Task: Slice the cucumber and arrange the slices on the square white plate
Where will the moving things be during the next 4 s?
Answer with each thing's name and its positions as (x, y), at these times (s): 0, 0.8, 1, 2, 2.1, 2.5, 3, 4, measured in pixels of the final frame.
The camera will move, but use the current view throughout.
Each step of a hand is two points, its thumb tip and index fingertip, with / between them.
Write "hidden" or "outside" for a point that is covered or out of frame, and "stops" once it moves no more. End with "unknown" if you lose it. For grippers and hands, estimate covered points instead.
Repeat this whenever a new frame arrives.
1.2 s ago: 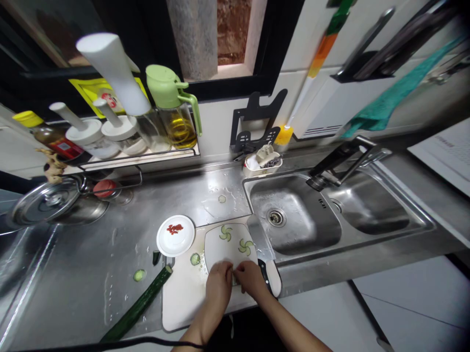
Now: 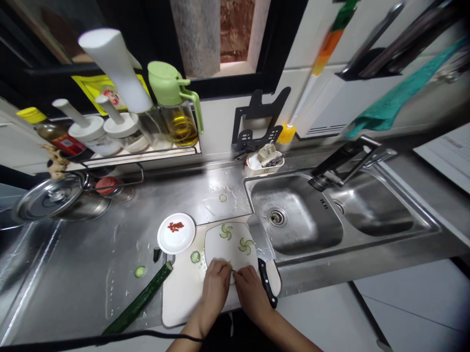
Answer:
half-moon cucumber slice: hidden hidden hidden (197, 257) (198, 257) (215, 264) (226, 259) (232, 263)
half-moon cucumber slice: hidden hidden hidden hidden hidden (215, 265) (223, 261) (226, 270)
left hand: (229, 269)/(234, 270) (214, 264)/(216, 253) (196, 260)/(194, 252) (192, 260)/(195, 260) (193, 260)/(196, 261) (211, 264)/(211, 265) (222, 247)/(227, 256) (225, 270)/(225, 270)
right hand: (240, 280)/(232, 278) (240, 279)/(232, 277) (241, 277)/(233, 277) (239, 277)/(233, 278) (239, 276)/(232, 277) (226, 265)/(219, 257) (230, 258)/(226, 258) (235, 262)/(233, 265)

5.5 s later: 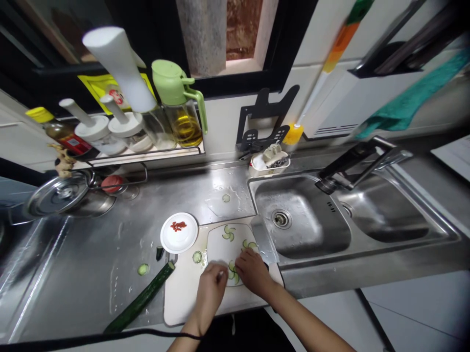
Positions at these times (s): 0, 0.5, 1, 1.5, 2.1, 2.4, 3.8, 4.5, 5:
half-moon cucumber slice: hidden hidden hidden (198, 258) (218, 263) (218, 261) hidden (217, 250) (217, 250)
half-moon cucumber slice: hidden hidden hidden hidden (217, 265) (217, 265) (212, 255) stops
left hand: (223, 271)/(228, 272) (194, 260)/(194, 254) (194, 260)/(195, 254) (194, 260)/(196, 256) (216, 260)/(216, 261) (214, 254)/(217, 261) (207, 255)/(209, 251) (208, 255)/(209, 251) (194, 258)/(191, 254)
right hand: (237, 264)/(238, 268) (240, 271)/(240, 277) (240, 273)/(240, 277) (240, 273)/(240, 277) (221, 258)/(220, 261) (222, 260)/(219, 263) (220, 247)/(219, 250) (222, 259)/(215, 254) (225, 262)/(219, 255)

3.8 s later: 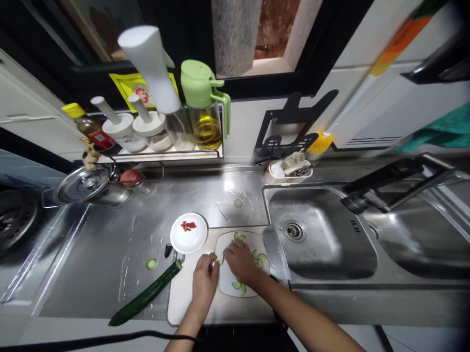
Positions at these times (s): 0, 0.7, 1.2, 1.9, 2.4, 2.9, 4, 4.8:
half-moon cucumber slice: hidden hidden (205, 259) (210, 265) (220, 272) (224, 274) (224, 267) hidden
half-moon cucumber slice: hidden hidden hidden hidden (219, 271) (220, 262) (222, 256) hidden
left hand: (215, 262)/(217, 257) (215, 261)/(217, 258) (202, 262)/(199, 257) (212, 264)/(211, 263) (219, 268)/(219, 275) (222, 265)/(220, 258) (219, 255)/(222, 250) (218, 255)/(222, 257)
right hand: (229, 255)/(227, 257) (229, 268)/(223, 261) (233, 271)/(227, 263) (231, 272)/(225, 267) (227, 271)/(224, 274) (229, 272)/(227, 273) (229, 263)/(225, 268) (228, 263)/(224, 265)

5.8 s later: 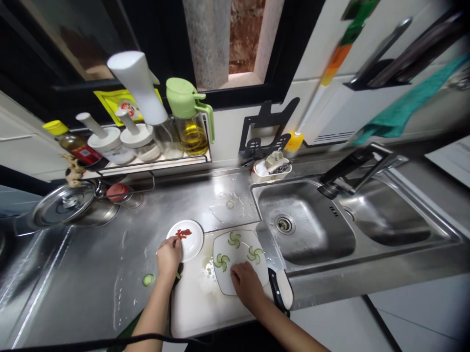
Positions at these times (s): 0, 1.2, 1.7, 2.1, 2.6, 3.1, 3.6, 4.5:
small red berry: (178, 237) hidden hidden hidden (222, 262) stops
small red berry: hidden hidden hidden hidden hidden hidden (179, 236) (235, 241)
left hand: (177, 240)/(179, 237) (220, 264)/(222, 266) (220, 264)/(222, 266) (219, 265)/(221, 267) (182, 249)/(182, 246) (178, 237)/(178, 237) (178, 237)/(178, 237) (235, 241)/(236, 243)
right hand: (235, 272)/(231, 275) (232, 270)/(224, 263) (229, 268)/(222, 261) (229, 268)/(221, 261) (234, 269)/(227, 264) (236, 271)/(229, 267) (237, 272)/(231, 271) (246, 252)/(241, 247)

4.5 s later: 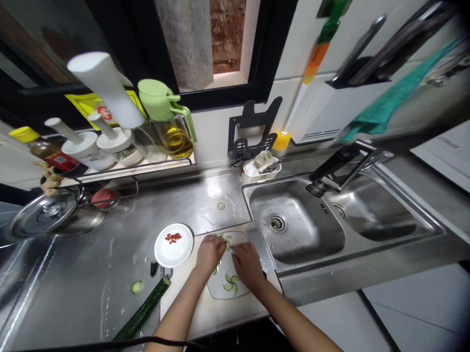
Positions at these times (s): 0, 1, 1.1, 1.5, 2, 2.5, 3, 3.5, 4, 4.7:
small red berry: hidden hidden hidden hidden (167, 240) (175, 250) (243, 258) hidden hidden (245, 256)
left hand: (224, 243)/(226, 245) (219, 243)/(222, 243) (214, 244)/(217, 243) (168, 245)/(168, 243) (167, 239)/(166, 240) (176, 247)/(176, 248) (240, 259)/(243, 261) (243, 258)/(245, 261) (242, 258)/(244, 260) (223, 257)/(226, 260)
right hand: (236, 254)/(230, 249) (235, 252)/(228, 243) (236, 253)/(229, 245) (235, 260)/(229, 256) (235, 261)/(230, 260) (243, 261)/(238, 259) (258, 265)/(252, 261) (256, 265)/(247, 254) (254, 263)/(246, 254) (257, 262)/(250, 251)

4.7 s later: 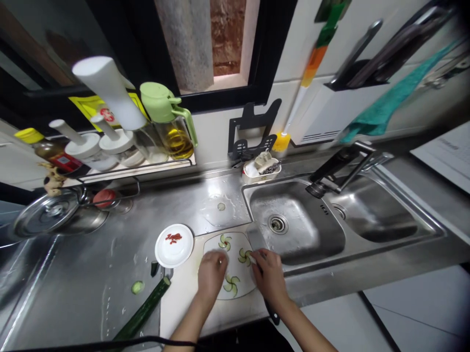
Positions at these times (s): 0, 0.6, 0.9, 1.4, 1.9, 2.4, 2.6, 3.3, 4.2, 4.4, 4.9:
small red berry: hidden hidden (169, 240) (175, 255) (229, 283) stops
left hand: (223, 257)/(226, 261) (165, 241)/(166, 237) (167, 240)/(167, 237) (173, 255)/(174, 254) (226, 283)/(230, 286) (227, 285)/(232, 288) (227, 284)/(231, 288) (225, 286)/(229, 287) (211, 280)/(207, 269) (211, 281)/(207, 269) (209, 282)/(203, 269)
right hand: (257, 263)/(250, 252) (242, 275)/(234, 270) (243, 275)/(235, 272) (243, 274)/(236, 271) (241, 280)/(234, 277) (240, 286)/(231, 286) (241, 287)/(231, 286) (244, 284)/(236, 280) (255, 267)/(253, 260) stops

